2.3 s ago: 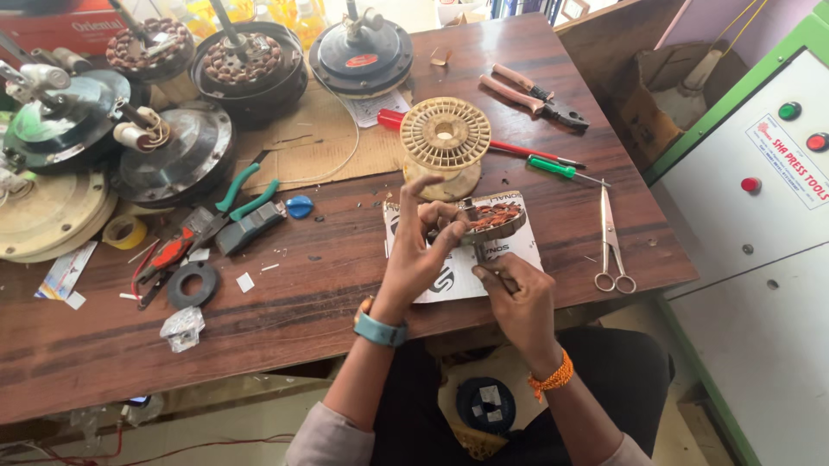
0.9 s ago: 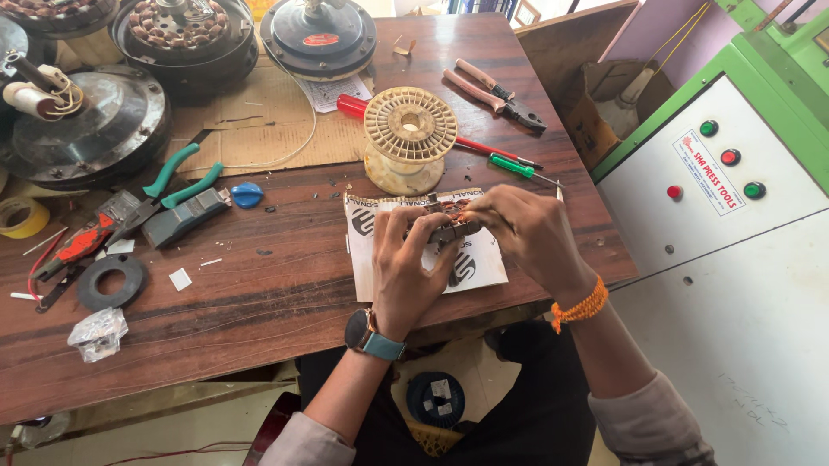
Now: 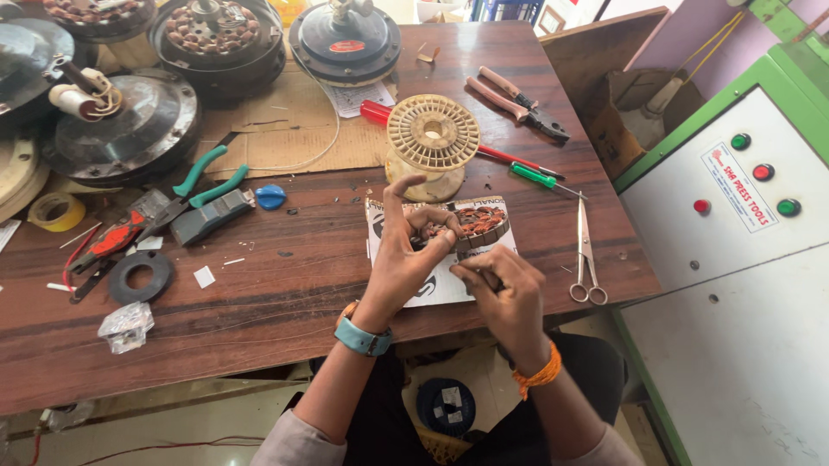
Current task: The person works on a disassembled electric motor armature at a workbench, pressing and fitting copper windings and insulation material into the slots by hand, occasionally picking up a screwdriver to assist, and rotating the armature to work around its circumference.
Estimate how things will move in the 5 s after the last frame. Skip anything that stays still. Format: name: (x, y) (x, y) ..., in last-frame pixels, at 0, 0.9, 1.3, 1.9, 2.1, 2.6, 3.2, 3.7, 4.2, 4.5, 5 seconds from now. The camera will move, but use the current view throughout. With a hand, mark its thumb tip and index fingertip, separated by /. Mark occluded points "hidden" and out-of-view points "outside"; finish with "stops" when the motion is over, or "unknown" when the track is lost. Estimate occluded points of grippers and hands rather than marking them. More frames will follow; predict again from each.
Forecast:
left hand: (446, 239)/(422, 183) (470, 251)/(460, 200) (480, 247)/(439, 182) (464, 244)/(425, 158) (457, 251)/(427, 168) (475, 257)/(475, 206) (469, 254)/(473, 227) (472, 246)/(430, 167) (454, 230)/(424, 171) (476, 258)/(467, 210) (476, 251)/(481, 222)
right hand: (455, 268)/(465, 267) (510, 241)/(514, 237) (474, 208)/(482, 200) (464, 243)/(473, 242) (459, 268)/(464, 271) (476, 285)/(464, 284) (524, 236)/(525, 230) (474, 194)/(482, 186) (467, 258)/(478, 256) (492, 277)/(496, 276) (511, 215)/(524, 214)

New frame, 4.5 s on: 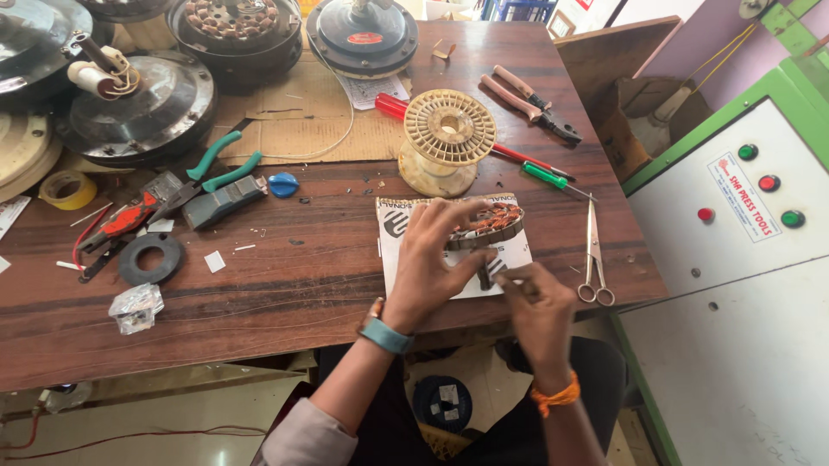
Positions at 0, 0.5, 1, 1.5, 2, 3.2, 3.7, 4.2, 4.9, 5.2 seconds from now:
left hand: (486, 254)/(481, 206) (487, 248)/(494, 218) (470, 221)/(428, 164) (463, 229)/(442, 172) (492, 250)/(492, 219) (461, 233)/(444, 162) (458, 233)/(437, 159) (456, 233)/(438, 166) (465, 234)/(476, 211) (467, 232)/(483, 215)
right hand: (500, 274)/(504, 274) (524, 213)/(537, 213) (472, 199)/(490, 190) (476, 262)/(482, 260) (544, 261)/(546, 260) (466, 245)/(473, 235) (482, 250)/(488, 243) (479, 266)/(480, 266) (498, 265)/(490, 272) (511, 246)/(499, 251)

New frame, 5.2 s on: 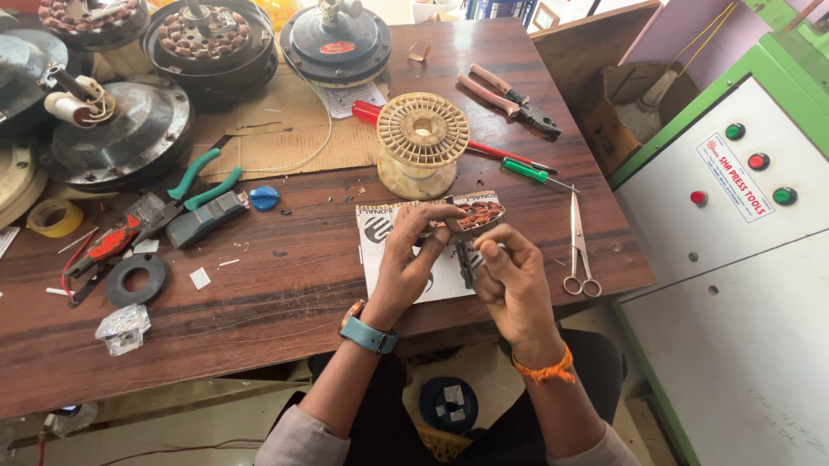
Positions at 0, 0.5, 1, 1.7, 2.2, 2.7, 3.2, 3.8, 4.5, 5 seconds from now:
left hand: (448, 233)/(462, 214) (465, 245)/(462, 210) (470, 247)/(468, 216) (469, 247)/(468, 217) (471, 245)/(469, 219) (462, 220)/(434, 163) (445, 232)/(440, 192) (433, 238)/(423, 205) (469, 248)/(459, 221) (465, 246)/(458, 221)
right hand: (492, 243)/(481, 249) (480, 284)/(467, 279) (493, 290)/(486, 286) (588, 214)/(567, 236) (512, 166)/(502, 191) (477, 159)/(479, 189) (504, 253)/(490, 275) (481, 263)/(466, 285) (559, 263)/(540, 258) (509, 264)/(503, 259)

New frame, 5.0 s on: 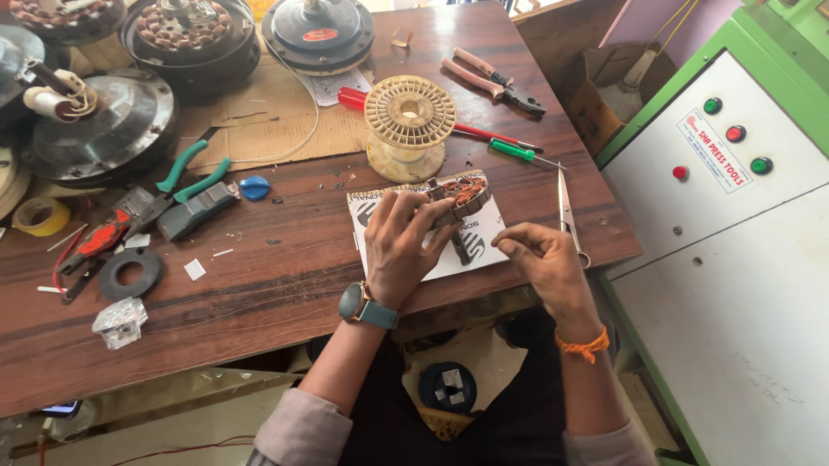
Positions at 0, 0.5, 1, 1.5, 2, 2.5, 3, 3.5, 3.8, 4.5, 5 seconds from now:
left hand: (457, 226)/(448, 201) (456, 224)/(451, 200) (459, 225)/(450, 202) (466, 226)/(448, 182) (441, 205)/(404, 140) (429, 214)/(400, 150) (457, 229)/(449, 193) (461, 224)/(448, 201) (463, 224)/(448, 203) (449, 205)/(419, 140) (430, 221)/(413, 161)
right hand: (500, 242)/(494, 238) (470, 233)/(467, 230) (497, 201)/(495, 200) (450, 184)/(460, 174) (437, 220)/(455, 203) (443, 243)/(446, 242) (487, 235)/(489, 229) (479, 193)/(480, 183) (498, 195)/(497, 189) (444, 194)/(453, 180) (450, 240)/(455, 236)

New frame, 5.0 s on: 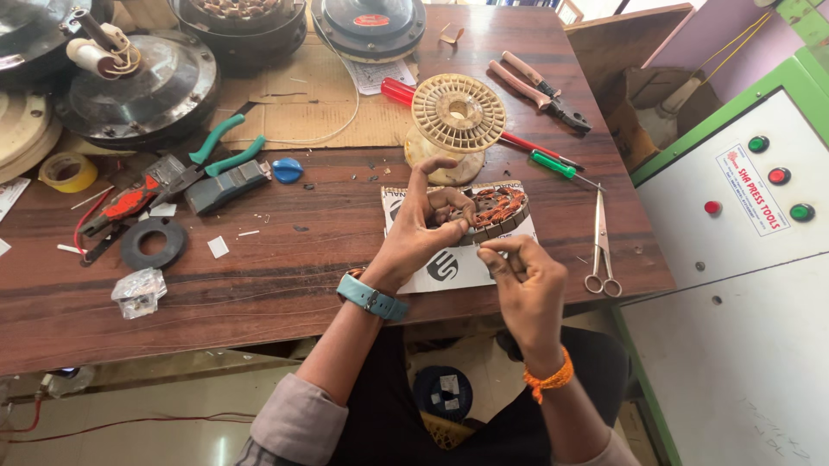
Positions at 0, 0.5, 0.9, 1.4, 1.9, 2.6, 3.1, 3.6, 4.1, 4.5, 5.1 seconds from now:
green-handled screwdriver: (565, 170) (565, 170) (565, 170) (561, 167) (560, 166) (563, 236) (559, 216) (558, 210) (554, 228) (543, 202) (556, 204)
left hand: (463, 227)/(452, 163) (461, 226)/(459, 168) (493, 244)/(496, 204) (491, 239)/(498, 207) (486, 246)/(489, 215) (487, 246)/(485, 216) (489, 247)/(489, 218) stops
right hand: (480, 250)/(486, 246) (468, 253)/(472, 257) (511, 272)/(508, 273) (550, 182)/(557, 154) (556, 178)/(555, 156) (562, 243)/(653, 183) (558, 220)/(631, 162) (558, 213)/(615, 147) (554, 228)/(605, 177) (543, 200)/(563, 153) (553, 205)/(594, 150)

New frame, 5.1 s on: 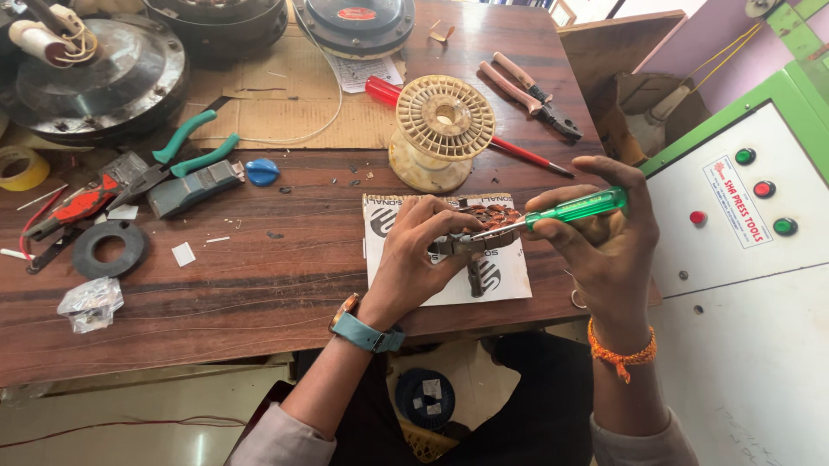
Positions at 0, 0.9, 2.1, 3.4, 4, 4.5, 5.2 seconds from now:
green-handled screwdriver: (544, 217) (639, 234) (560, 215) (500, 183) stops
left hand: (478, 258)/(477, 226) (481, 263)/(451, 185) (476, 262)/(448, 187) (470, 259)/(474, 229) stops
right hand: (541, 219)/(585, 163) (646, 232)/(686, 207) (561, 222)/(607, 184) (472, 276)/(484, 243) (444, 287)/(473, 256) (469, 273)/(460, 260) (489, 292)/(480, 263)

